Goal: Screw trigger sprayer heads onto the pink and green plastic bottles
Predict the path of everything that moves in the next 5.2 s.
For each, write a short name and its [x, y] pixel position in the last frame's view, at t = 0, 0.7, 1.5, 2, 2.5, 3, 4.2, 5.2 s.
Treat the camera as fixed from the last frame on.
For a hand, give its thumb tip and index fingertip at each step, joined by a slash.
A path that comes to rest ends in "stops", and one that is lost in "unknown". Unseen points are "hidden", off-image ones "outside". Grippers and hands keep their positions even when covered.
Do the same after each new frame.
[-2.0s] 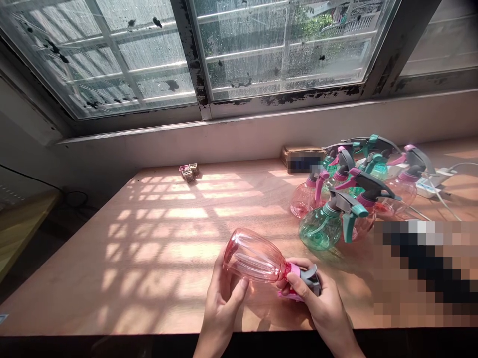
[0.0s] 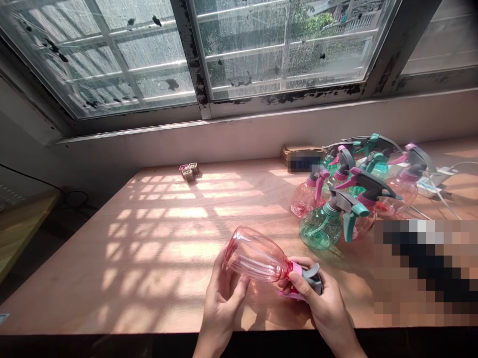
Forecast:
right hand: [291, 270]/[285, 266] [291, 270]/[285, 265] [290, 269]/[285, 264] [291, 269]/[285, 265] [291, 270]/[285, 267] [289, 271]/[284, 265] [282, 277]/[277, 268] [285, 279]/[280, 267]

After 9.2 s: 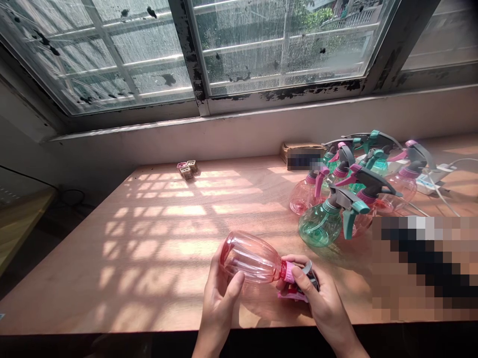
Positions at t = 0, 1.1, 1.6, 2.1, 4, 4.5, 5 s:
pink plastic bottle: [251, 258] [251, 258] [251, 257] [251, 258] [273, 266] [281, 243] [291, 210]
pink and gray sprayer head: [300, 275] [299, 276] [299, 276] [300, 277] [276, 252] [282, 216] [292, 184]
left hand: [240, 264]/[230, 239] [239, 264]/[228, 238] [241, 265]/[230, 238] [240, 266]/[228, 239] [270, 292]/[255, 249] [278, 260]/[267, 221] [290, 224]/[282, 199]
right hand: [292, 264]/[282, 263] [292, 264]/[282, 263] [292, 264]/[282, 263] [292, 264]/[280, 263] [286, 270]/[282, 246] [291, 262]/[295, 237] [285, 262]/[283, 243]

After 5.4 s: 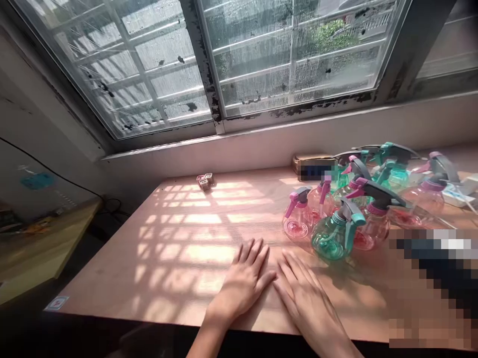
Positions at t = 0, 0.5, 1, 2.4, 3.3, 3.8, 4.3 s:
green plastic bottle: [332, 239] [332, 239] [332, 239] [330, 233] [275, 315] [247, 307] [222, 298]
teal and gray sprayer head: [351, 214] [351, 214] [351, 214] [346, 199] hidden hidden [365, 281]
left hand: [274, 273]/[270, 247] [244, 273]/[240, 254] [246, 275]/[246, 259] [246, 274]/[243, 258] [283, 345]/[256, 285] unknown
right hand: [276, 281]/[276, 260] [280, 277]/[278, 255] [281, 277]/[278, 255] [325, 210]/[354, 193] unknown

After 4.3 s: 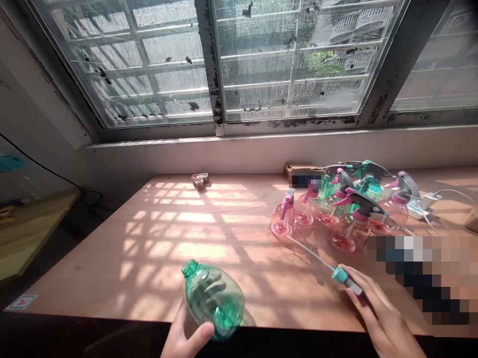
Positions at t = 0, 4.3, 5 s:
green plastic bottle: [214, 298] [202, 224] [202, 224]
teal and gray sprayer head: [347, 279] [315, 267] [315, 267]
pink plastic bottle: [349, 234] [209, 294] [212, 247]
pink and dark gray sprayer head: [364, 205] [340, 264] [288, 275]
left hand: [211, 300]/[206, 274] [203, 317]/[206, 274] [216, 261]/[188, 244]
right hand: [345, 290]/[332, 265] [346, 278]/[333, 259] [294, 179]/[299, 164]

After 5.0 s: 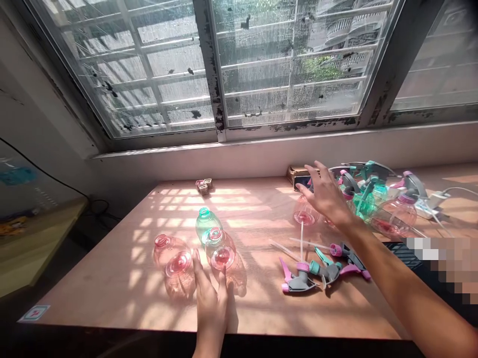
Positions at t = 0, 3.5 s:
pink plastic bottle: [220, 253] [219, 231]
pink plastic bottle: [305, 211] [201, 316]
pink and gray sprayer head: [311, 185] [323, 246]
left hand: [225, 266]/[196, 250] [173, 295]/[210, 284]
right hand: [299, 182]/[303, 167] [338, 263]/[318, 258]

